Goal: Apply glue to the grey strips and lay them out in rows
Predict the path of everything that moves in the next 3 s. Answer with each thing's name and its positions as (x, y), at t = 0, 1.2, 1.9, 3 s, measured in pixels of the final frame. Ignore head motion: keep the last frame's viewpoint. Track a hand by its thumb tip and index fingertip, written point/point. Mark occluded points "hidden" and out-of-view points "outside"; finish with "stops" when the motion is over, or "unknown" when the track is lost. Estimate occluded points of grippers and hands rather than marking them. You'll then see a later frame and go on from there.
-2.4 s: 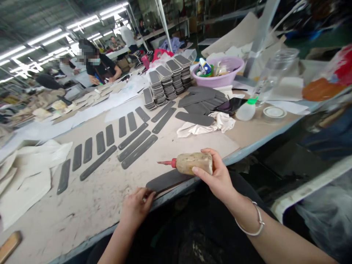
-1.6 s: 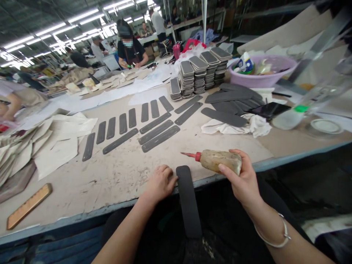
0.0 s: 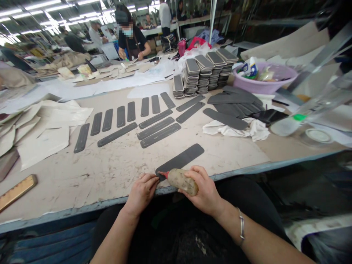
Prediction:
glue bottle with red nozzle: (181, 180) (192, 177) (212, 169) (217, 153)
right hand: (182, 190)/(185, 174) (192, 184)/(198, 169) (212, 174)/(219, 162) (216, 157)/(225, 147)

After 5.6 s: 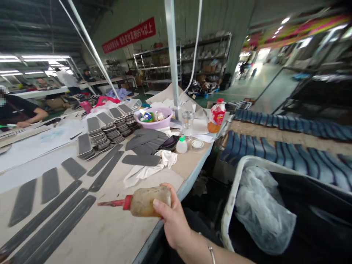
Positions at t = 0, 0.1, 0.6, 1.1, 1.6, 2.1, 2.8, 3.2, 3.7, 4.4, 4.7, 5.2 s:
glue bottle with red nozzle: (147, 202) (152, 195) (157, 190) (162, 185) (164, 185) (146, 208) outside outside (130, 231) outside outside (135, 231)
grey strip: (141, 160) (141, 160) (141, 161) (140, 163) (139, 163) (101, 250) (110, 245) (109, 246) (107, 249) stops
right hand: (154, 208)/(160, 192) (164, 197)/(166, 186) unknown

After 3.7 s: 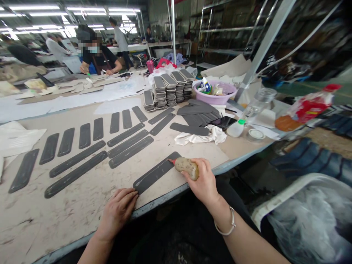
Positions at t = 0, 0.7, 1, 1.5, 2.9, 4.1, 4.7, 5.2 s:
glue bottle with red nozzle: (186, 167) (158, 190) (161, 193) (192, 169) (195, 166) (185, 169) (202, 158) (216, 155)
grey strip: (157, 172) (157, 171) (158, 171) (157, 171) (156, 171) (80, 190) (75, 191) (75, 191)
left hand: (136, 198)/(138, 194) (134, 198)/(138, 195) (135, 198)/(138, 195) (136, 198)/(138, 195) (137, 194)/(138, 193) (34, 224)/(33, 225) (107, 159)/(107, 158) (178, 129)/(179, 128)
right hand: (186, 172)/(191, 161) (159, 197)/(163, 181) (163, 199)/(165, 183) (191, 173)/(198, 162) (194, 169)/(201, 159) (183, 172)/(194, 159) (207, 162)/(214, 153) (225, 156)/(225, 151)

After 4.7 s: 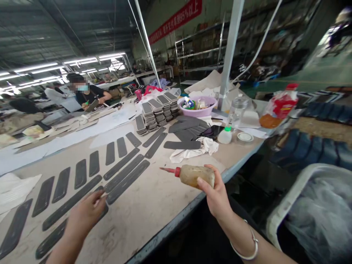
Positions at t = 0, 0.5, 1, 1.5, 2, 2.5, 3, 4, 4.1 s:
glue bottle with red nozzle: (195, 176) (209, 170) (211, 169) (188, 190) (162, 225) (177, 190) (170, 206) (176, 194) (170, 206)
grey strip: (183, 145) (183, 145) (174, 145) (159, 199) (157, 201) (156, 202) (155, 201) stops
left hand: (103, 196)/(103, 195) (172, 148)/(173, 146) (164, 154)/(160, 156) (144, 229)/(145, 222) (139, 246)/(142, 239) (140, 246)/(143, 238) (140, 245)/(143, 239) (143, 242)/(143, 238) (143, 241)/(143, 238)
right hand: (200, 180)/(206, 168) (216, 170)/(217, 163) (219, 170)/(219, 163) (191, 195)/(196, 178) (163, 236)/(163, 213) (179, 196)/(181, 182) (171, 213)/(174, 195) (177, 201)/(180, 186) (173, 212)/(173, 195)

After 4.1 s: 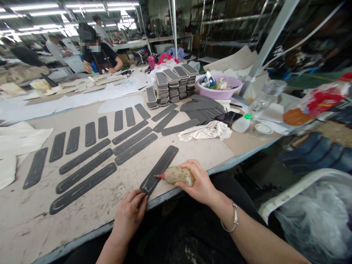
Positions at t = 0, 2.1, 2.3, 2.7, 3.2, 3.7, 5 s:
glue bottle with red nozzle: (178, 175) hidden (193, 165) (198, 160) (206, 153) (213, 152) (157, 195)
grey strip: (159, 169) outside outside outside hidden hidden outside
grey strip: (180, 127) (180, 127) (180, 127) (180, 127) (180, 127) (184, 126) (157, 176)
left hand: (147, 198)/(147, 196) outside outside outside (142, 152)/(140, 150) (168, 133)/(166, 136) (133, 204)/(137, 200)

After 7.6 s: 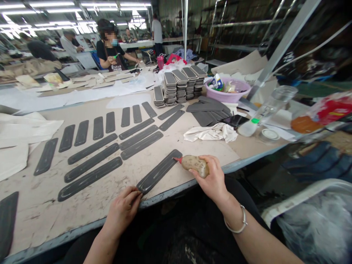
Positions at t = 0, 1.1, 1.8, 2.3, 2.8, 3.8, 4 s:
glue bottle with red nozzle: (194, 165) (203, 167) (198, 166) (205, 160) (228, 149) (234, 149) (221, 153)
grey strip: (159, 171) (86, 178) (25, 219) hidden hidden hidden hidden
grey strip: hidden hidden hidden hidden hidden (201, 130) (177, 161)
left hand: (141, 196)/(142, 195) (13, 219)/(10, 221) (16, 256)/(14, 263) unknown
right hand: (193, 170)/(199, 158) (202, 168)/(210, 154) (198, 169)/(206, 156) (208, 164)/(215, 152) (240, 151)/(233, 150) (244, 150)/(238, 149) (229, 154)/(227, 150)

